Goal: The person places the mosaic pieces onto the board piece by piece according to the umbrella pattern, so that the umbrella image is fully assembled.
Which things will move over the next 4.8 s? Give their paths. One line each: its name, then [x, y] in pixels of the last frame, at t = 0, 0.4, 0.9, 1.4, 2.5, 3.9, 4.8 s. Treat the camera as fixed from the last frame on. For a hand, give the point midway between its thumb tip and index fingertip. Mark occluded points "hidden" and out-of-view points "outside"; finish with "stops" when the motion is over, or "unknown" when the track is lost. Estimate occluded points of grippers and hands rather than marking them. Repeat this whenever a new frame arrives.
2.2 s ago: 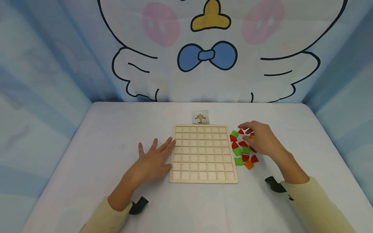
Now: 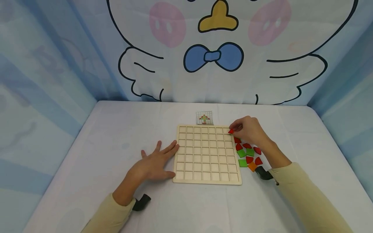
red triangle tile: [231, 131] [220, 132] [209, 135] [205, 137] stops
right hand: [232, 131] [222, 131] [210, 135] [206, 136] [206, 138] [230, 132] [254, 138]

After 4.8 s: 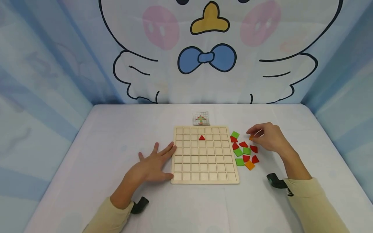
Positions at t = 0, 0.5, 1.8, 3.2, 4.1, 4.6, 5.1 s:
red quarter-circle tile: [254, 149] [254, 149] [254, 149] [252, 146] [234, 143] [216, 144] [210, 144]
right hand: [250, 137] [254, 148] [254, 145] [252, 147] [233, 143] [217, 144] [212, 144]

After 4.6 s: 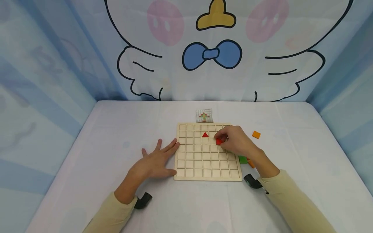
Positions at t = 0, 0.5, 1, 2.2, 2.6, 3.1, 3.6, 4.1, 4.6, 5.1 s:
red quarter-circle tile: [239, 144] [239, 144] [239, 144] [239, 144] [239, 144] [241, 143] [240, 142] [239, 141] [233, 139] [214, 139]
right hand: [220, 142] [215, 141] [214, 143] [235, 136] [240, 141] [241, 141] [241, 142] [240, 141] [234, 139] [216, 139]

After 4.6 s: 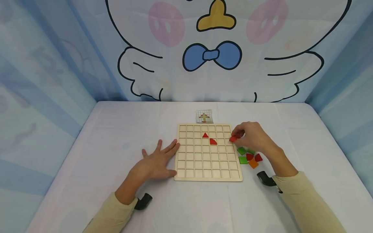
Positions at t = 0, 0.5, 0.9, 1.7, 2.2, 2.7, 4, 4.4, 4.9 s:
red quarter-circle tile: [233, 139] [214, 139] [204, 140] [198, 141] stops
right hand: [234, 139] [216, 140] [204, 140] [199, 141] [199, 142] [207, 137] [216, 137] [229, 136] [239, 136]

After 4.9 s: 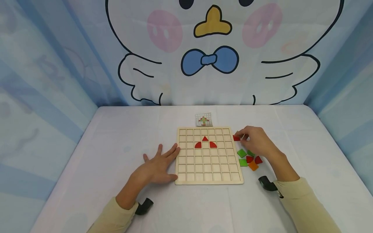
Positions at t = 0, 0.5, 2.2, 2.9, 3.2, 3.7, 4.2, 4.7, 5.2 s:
red quarter-circle tile: [237, 138] [238, 142] [233, 146] [223, 152] stops
right hand: [239, 139] [239, 143] [233, 147] [224, 152] [224, 152] [223, 152] [227, 149] [240, 144] [242, 151]

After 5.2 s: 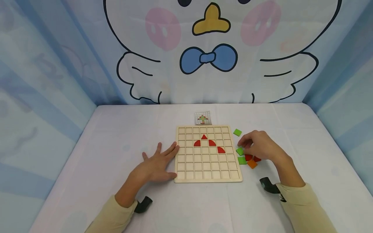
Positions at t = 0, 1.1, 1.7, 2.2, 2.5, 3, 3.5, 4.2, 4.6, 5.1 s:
red quarter-circle tile: [247, 143] [245, 142] [244, 141] [240, 138] [228, 140] [203, 146] [192, 149] [191, 153] stops
right hand: [241, 149] [248, 145] [243, 142] [238, 139] [226, 142] [203, 147] [193, 151] stops

